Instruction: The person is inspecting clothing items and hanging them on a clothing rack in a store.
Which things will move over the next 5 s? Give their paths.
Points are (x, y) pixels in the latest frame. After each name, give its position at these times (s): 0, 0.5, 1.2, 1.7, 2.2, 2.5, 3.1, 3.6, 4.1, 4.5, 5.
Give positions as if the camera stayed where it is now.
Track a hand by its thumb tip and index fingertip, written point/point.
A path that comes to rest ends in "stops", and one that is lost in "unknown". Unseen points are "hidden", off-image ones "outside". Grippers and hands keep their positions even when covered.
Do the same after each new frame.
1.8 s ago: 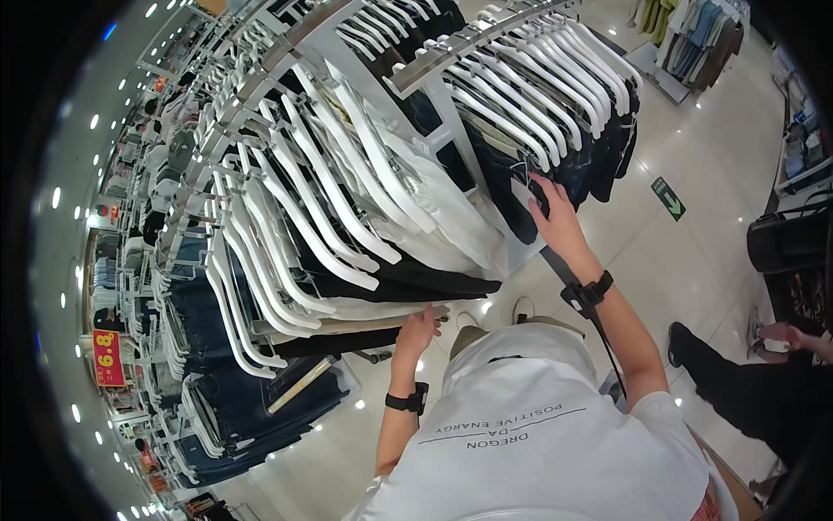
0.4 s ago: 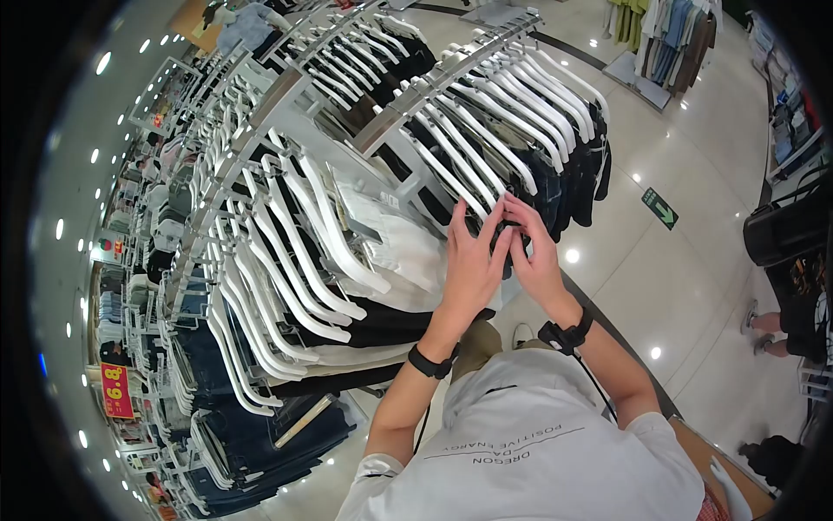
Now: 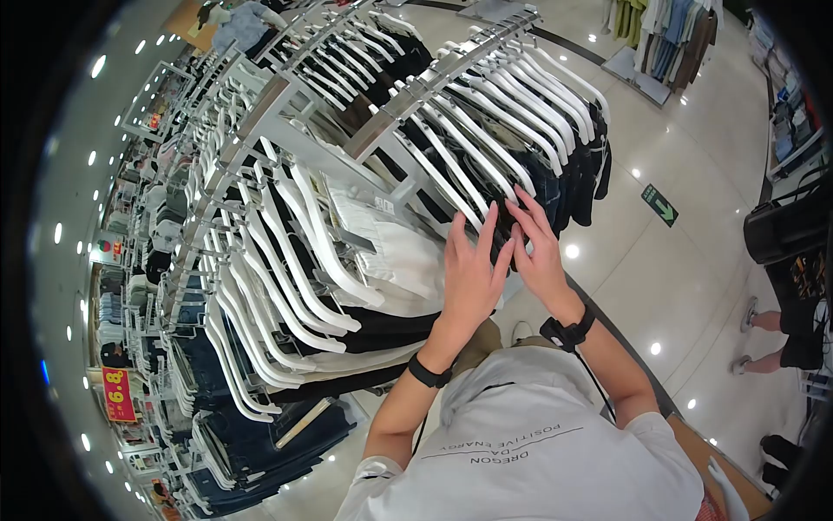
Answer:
blue denim jeans: hidden hidden hidden hidden (488, 241) (487, 243) (498, 249) (515, 259) (542, 336) (520, 408) (455, 445)
white clip hanger: hidden hidden hidden hidden (448, 158) (438, 146) (455, 169) (505, 216) (529, 296) (509, 388) (454, 429)
left hand: (508, 247)/(495, 207) (508, 248)/(493, 208) (493, 263)/(459, 219) (483, 325)/(481, 293) (449, 358)/(451, 343) (413, 365)/(412, 352) (417, 374)/(417, 363) (431, 370)/(431, 357) (456, 373)/(454, 357) (478, 393)/(465, 362) (408, 417)/(400, 402)
right hand: (520, 229)/(510, 205) (530, 216)/(528, 190) (510, 217)/(505, 198) (492, 202)/(489, 181) (461, 172)/(469, 168) (454, 163)/(462, 160) (464, 182)/(468, 174) (529, 256)/(536, 252) (570, 326)/(578, 319) (554, 406)/(562, 398) (517, 472)/(519, 461)

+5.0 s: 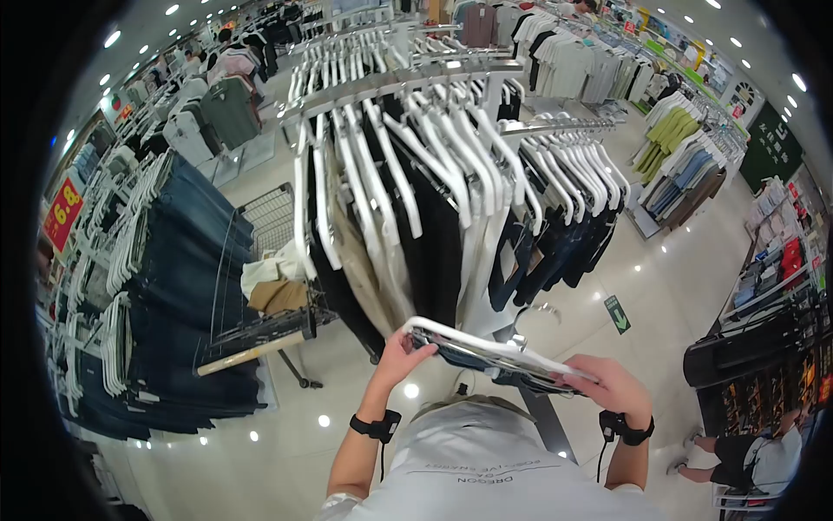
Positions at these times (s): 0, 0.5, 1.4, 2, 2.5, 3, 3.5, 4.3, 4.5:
blue denim jeans: (495, 369) (426, 423) (336, 442) (355, 435) (405, 440) (376, 447) (363, 444) (411, 468) (440, 473)
white clip hanger: (501, 349) (400, 419) (375, 486) (383, 482) (384, 465) (364, 470) (358, 447) (451, 402) (619, 327)
left hand: (436, 347)/(431, 332) (386, 388)/(389, 377) (433, 454)/(416, 439) (425, 443)/(417, 430) (428, 429)/(405, 394) (389, 428)/(379, 414) (308, 457)/(300, 427) (332, 454)/(305, 405) (366, 464)/(340, 420)
right hand: (570, 376)/(564, 375) (513, 404)/(537, 400) (448, 437)/(448, 414) (448, 446)/(436, 427) (436, 434)/(432, 407) (467, 451)/(476, 444) (459, 390)/(467, 373) (535, 402)/(551, 409) (588, 387)/(587, 405)

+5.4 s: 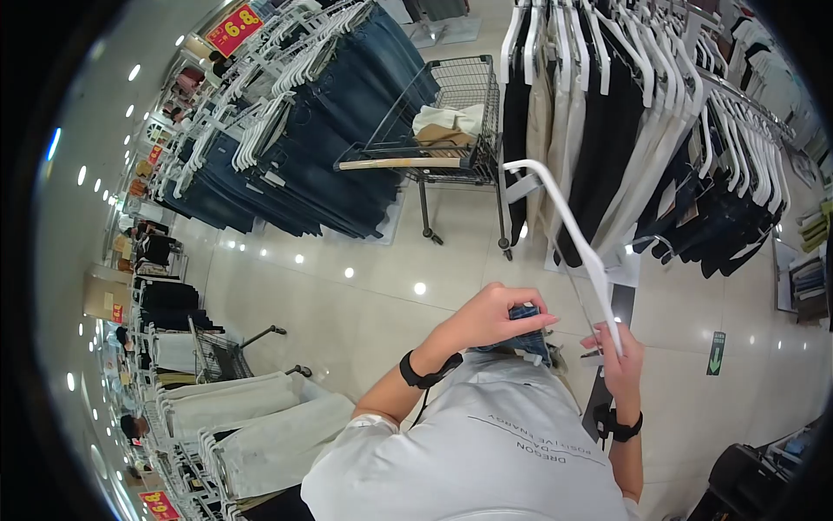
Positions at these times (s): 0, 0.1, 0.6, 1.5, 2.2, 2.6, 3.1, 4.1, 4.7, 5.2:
blue denim jeans: (521, 332) (509, 329) (394, 211) (322, 169) (327, 149) (349, 154) (385, 151) (546, 274) (570, 256) (580, 298)
white clip hanger: (579, 247) (552, 241) (467, 173) (464, 149) (447, 147) (449, 146) (449, 146) hidden hidden hidden
left hand: (548, 323)/(542, 319) (534, 319)/(525, 317) (428, 229)/(425, 231) (335, 169)/(334, 171) (333, 151)/(331, 150) (313, 127)/(318, 131) (361, 132)/(356, 136) (532, 247)/(548, 239) (559, 239)/(560, 235) (537, 248)/(533, 248)
right hand: (606, 330)/(598, 328) (582, 314)/(575, 310) (455, 191)/(451, 191) (434, 130)/(433, 136) (407, 127)/(415, 128) (402, 173)/(405, 164) (450, 173)/(452, 158) (578, 286)/(612, 251) (541, 299)/(575, 290) (625, 328)/(642, 319)

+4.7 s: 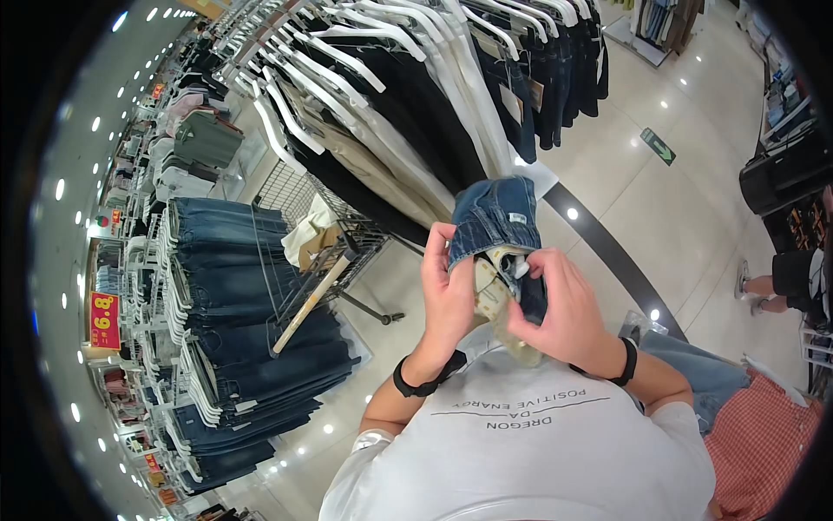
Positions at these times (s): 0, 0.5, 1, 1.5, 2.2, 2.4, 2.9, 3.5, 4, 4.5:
blue denim jeans: (498, 247) (542, 262) (576, 285) (571, 261) (516, 179) (506, 164) (467, 170) (464, 162) (475, 162) (492, 166)
left hand: (475, 246)/(473, 244) (468, 266)/(465, 268) (524, 288)/(523, 248) (471, 247)/(482, 241) (412, 180)/(416, 164) (404, 177)/(409, 174) (360, 160)/(383, 151) (361, 174)/(385, 166) (384, 172)/(395, 171) (421, 168)/(419, 172)
right hand: (516, 302)/(533, 267) (601, 241)/(605, 221) (601, 280)/(602, 249) (674, 238)/(678, 203) (633, 162)/(630, 145) (627, 140)/(628, 127) (622, 126)/(606, 129) (613, 104)/(598, 104) (583, 113)/(571, 109) (578, 133)/(574, 119)

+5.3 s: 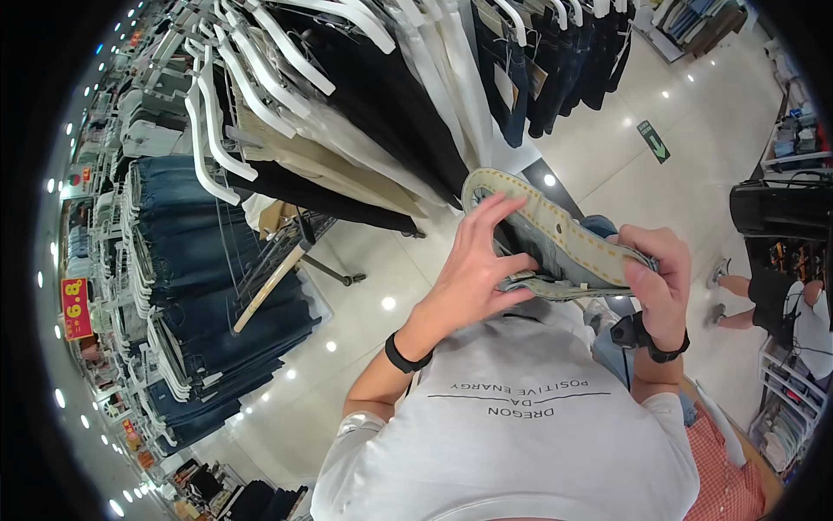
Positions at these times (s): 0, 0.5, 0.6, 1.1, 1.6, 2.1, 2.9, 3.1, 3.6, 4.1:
blue denim jeans: (553, 247) (582, 267) (586, 266) (565, 251) (443, 310) (344, 331) (291, 377) (276, 386) (269, 368) (255, 375)
left hand: (523, 293)/(533, 270) (549, 311)/(556, 291) (546, 312)/(553, 294) (533, 298)/(543, 276) (422, 285)/(418, 252) (320, 326)/(316, 315) (296, 397)/(297, 384) (265, 403)/(268, 398) (271, 392)/(266, 382) (214, 383)/(228, 378)
right hand: (627, 262)/(619, 259) (638, 267)/(616, 246) (637, 267)/(616, 244) (621, 273)/(622, 276) (461, 359)/(468, 343) (385, 316)/(381, 281) (290, 382)/(289, 336) (296, 381)/(281, 344) (272, 357)/(273, 345) (322, 399)/(313, 372)

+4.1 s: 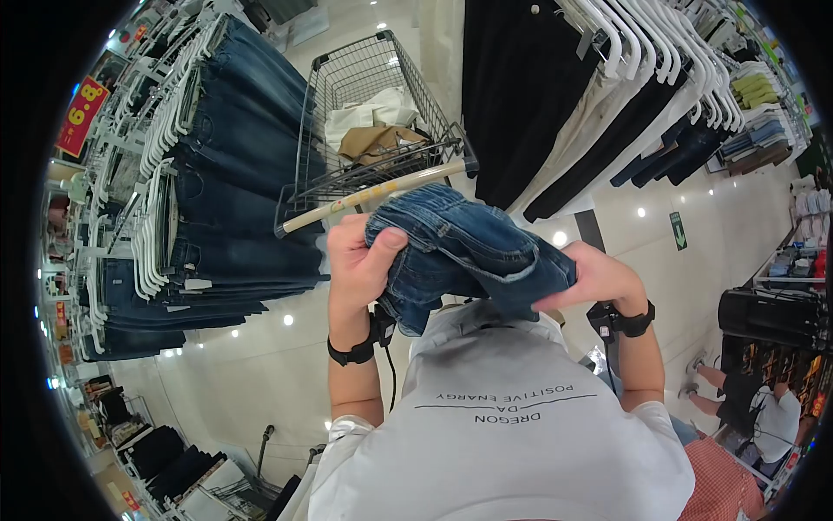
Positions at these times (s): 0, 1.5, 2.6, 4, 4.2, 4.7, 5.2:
blue denim jeans: (462, 254) (446, 232) (466, 246) (525, 206) (535, 200) (518, 183) (512, 205)
left hand: (401, 229)/(403, 240) (399, 234)/(399, 217) (457, 254)/(437, 224) (522, 235)/(512, 181) (501, 223)/(511, 156) (475, 155)/(491, 105) (417, 206)/(416, 202)
right hand: (544, 315)/(529, 280) (541, 229)/(531, 210) (495, 257)/(504, 231) (540, 213)/(530, 184) (551, 200)/(538, 163) (571, 198)/(556, 159) (583, 183)/(577, 183)

